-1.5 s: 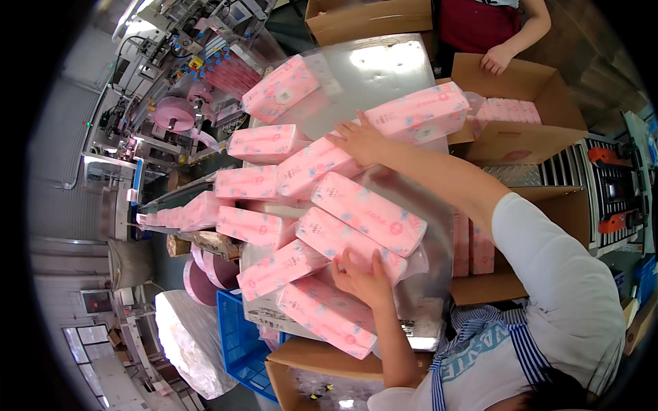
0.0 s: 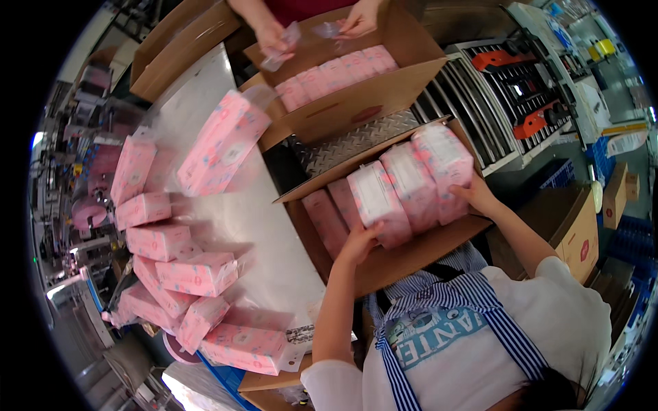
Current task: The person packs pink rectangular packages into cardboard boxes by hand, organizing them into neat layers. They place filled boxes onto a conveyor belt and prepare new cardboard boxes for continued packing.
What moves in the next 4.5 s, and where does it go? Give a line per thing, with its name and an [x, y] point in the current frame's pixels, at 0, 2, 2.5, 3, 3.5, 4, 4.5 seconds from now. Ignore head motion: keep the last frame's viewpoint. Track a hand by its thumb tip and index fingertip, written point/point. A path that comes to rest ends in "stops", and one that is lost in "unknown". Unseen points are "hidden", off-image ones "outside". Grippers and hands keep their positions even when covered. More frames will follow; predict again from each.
small clear plastic packets: hidden hidden [358, 364] [328, 384] [354, 291] [371, 250] [350, 276]
left hand: [379, 222]/[372, 208] [355, 363]/[349, 368] [358, 358]/[355, 362] [325, 384]/[322, 386] [344, 283]/[336, 275] [368, 252]/[350, 235] [341, 279]/[338, 278]
right hand: [452, 195]/[453, 170] [401, 201]/[395, 198] [413, 197]/[409, 193] [365, 247]/[353, 247] [367, 283]/[358, 287] [393, 248]/[390, 243] [406, 238]/[403, 237]

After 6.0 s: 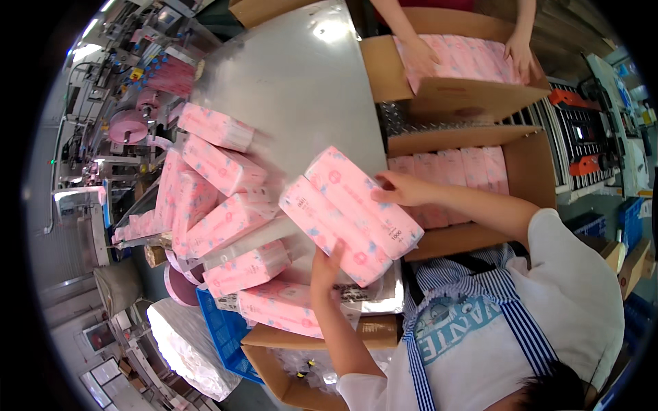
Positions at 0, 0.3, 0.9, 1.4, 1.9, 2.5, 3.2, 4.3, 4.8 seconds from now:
cardboard box: [468, 190] [468, 190] [468, 190] [468, 190] [468, 190] [468, 190] [468, 190] [521, 171] [531, 159]
two pink tissue packs: [350, 216] [400, 175] [425, 197] stops
three pink tissue packs: [228, 224] [228, 224] [228, 224] [226, 232] [257, 248] [280, 223] [523, 185] [621, 147] [621, 147]
left hand: [341, 243]/[328, 232] [389, 230]/[371, 210] [321, 222]/[304, 213] [253, 264]/[232, 276] [281, 264]/[245, 273] [301, 276]/[286, 262] [463, 193]/[456, 200] [457, 187]/[449, 187] [496, 186]/[475, 164]
right hand: [373, 202]/[372, 182] [441, 202]/[435, 144] [442, 207]/[443, 195] [224, 202]/[219, 189] [286, 214]/[307, 193] [359, 210]/[337, 162] [537, 188]/[525, 187] [554, 184]/[556, 172] [538, 163]/[538, 146]

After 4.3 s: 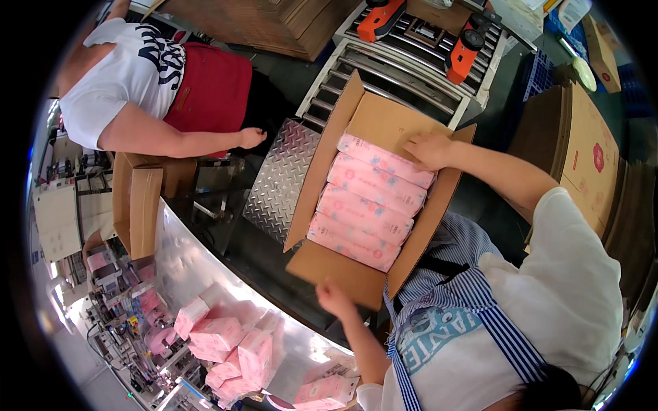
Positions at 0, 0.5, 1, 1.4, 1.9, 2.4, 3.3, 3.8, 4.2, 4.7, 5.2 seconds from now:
cardboard box: [372, 195] [369, 176] [382, 170] [397, 71] [400, 39] [428, 15] [458, 19] hidden hidden hidden hidden
cardboard box: [590, 159] [590, 159] [590, 159] [590, 159] [590, 159] [590, 159] [601, 190] [615, 217] hidden [604, 297] [517, 287]
left hand: [328, 278]/[327, 277] [360, 238]/[330, 237] [346, 242]/[351, 244] [358, 142]/[350, 151] [366, 83]/[363, 96] [414, 52]/[396, 60] [364, 228]/[360, 229] [402, 250]/[396, 244] [497, 215]/[487, 186] [411, 304]/[386, 312] [387, 304]/[373, 298]
right hand: [416, 167]/[409, 148] [377, 173]/[362, 156] [396, 113]/[398, 103] [400, 29]/[397, 23] [410, 81]/[402, 61] [434, 60]/[426, 43] [533, 217]/[540, 208] [543, 238]/[546, 230] [630, 290]/[634, 287] [567, 188]/[581, 174] [408, 195]/[386, 152]

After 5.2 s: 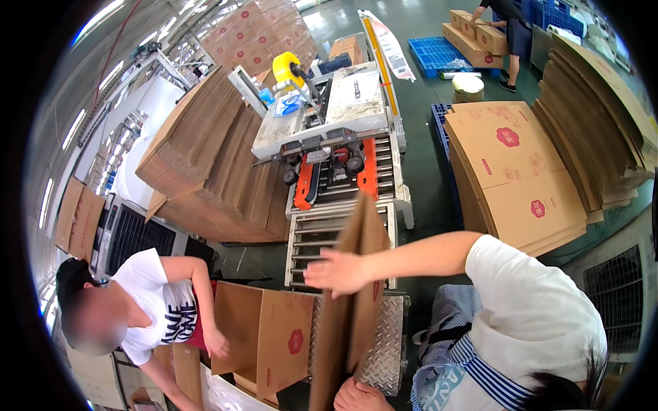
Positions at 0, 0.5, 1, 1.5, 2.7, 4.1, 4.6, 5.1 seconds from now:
cardboard box: [347, 303] [346, 298] [339, 298] [348, 336] [365, 350] [345, 393] stops
two pink tissue packs: hidden hidden hidden hidden hidden outside [371, 393] [354, 396]
left hand: [359, 376]/[352, 378] [396, 328]/[391, 333] [361, 337]/[341, 332] [326, 404]/[316, 410] outside outside [384, 404]/[364, 409] outside
right hand: [337, 299]/[308, 281] [392, 282]/[393, 261] [336, 299]/[312, 295] [344, 244]/[347, 244] [374, 266]/[371, 260] outside [379, 388]/[365, 378] outside

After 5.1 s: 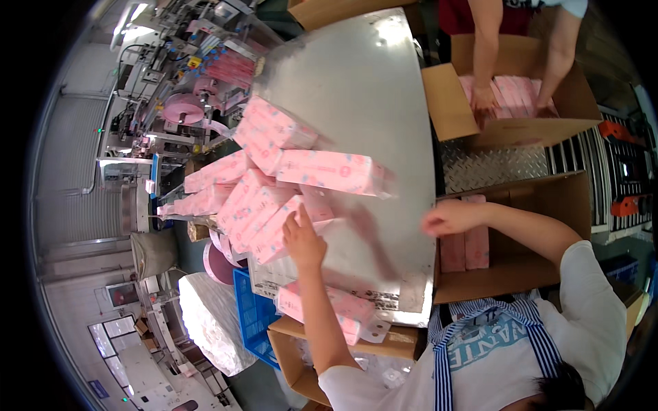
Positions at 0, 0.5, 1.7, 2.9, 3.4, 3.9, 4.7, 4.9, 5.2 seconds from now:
three pink tissue packs: hidden [338, 252] [515, 237] [519, 214] stops
small clear plastic packets: hidden hidden hidden hidden [379, 355] [406, 319] [473, 268] [470, 266] [424, 287]
left hand: [316, 233]/[301, 207] [330, 285]/[301, 275] [461, 285]/[452, 267] [383, 354]/[368, 354] [385, 353]/[380, 353] [394, 335]/[394, 323] [466, 265]/[466, 260] [463, 268]/[464, 264] [422, 298]/[417, 297]
right hand: [433, 237]/[428, 232] [374, 231]/[357, 189] [551, 272]/[570, 205] [526, 208]/[524, 196] [505, 224]/[501, 217] [440, 279]/[430, 273] [506, 254]/[506, 252] [499, 256]/[497, 252] [505, 244]/[502, 239]

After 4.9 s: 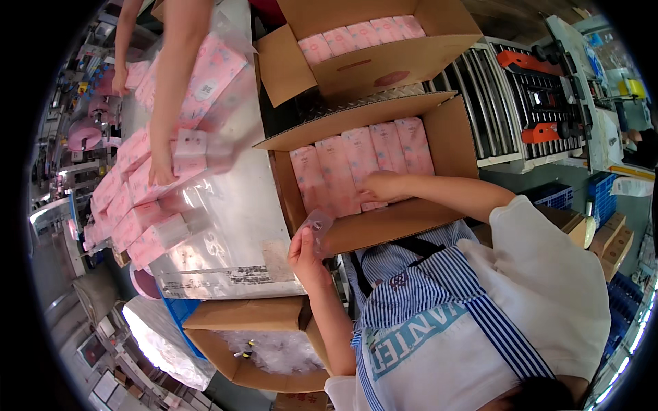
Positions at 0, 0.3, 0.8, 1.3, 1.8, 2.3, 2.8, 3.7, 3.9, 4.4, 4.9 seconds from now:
small clear plastic packets: [317, 226] [276, 258] hidden hidden hidden hidden hidden hidden hidden hidden hidden
two pink tissue packs: hidden hidden [146, 209] [154, 207] [187, 203] [197, 226] [339, 185] [314, 187] [314, 187] [314, 187] hidden
three pink tissue packs: hidden hidden hidden hidden [165, 151] [165, 151] [165, 151] [197, 143] [231, 169] [238, 193] [343, 174]
left hand: [306, 230]/[311, 225] [276, 270]/[274, 269] [224, 303]/[209, 308] [169, 243]/[156, 221] [179, 219]/[184, 220] [217, 253]/[205, 245] [321, 222]/[300, 195] [174, 194]/[174, 195] [190, 226]/[188, 219] [209, 267]/[197, 251] [279, 254]/[263, 222]
right hand: [366, 206]/[365, 202] [370, 192]/[368, 187] [316, 180]/[317, 179] [182, 158]/[181, 154] [199, 162]/[205, 150] [225, 229]/[206, 180] [373, 192]/[376, 151] [172, 114]/[182, 100] [204, 133]/[223, 132] [217, 199]/[205, 156] [377, 219]/[381, 136]

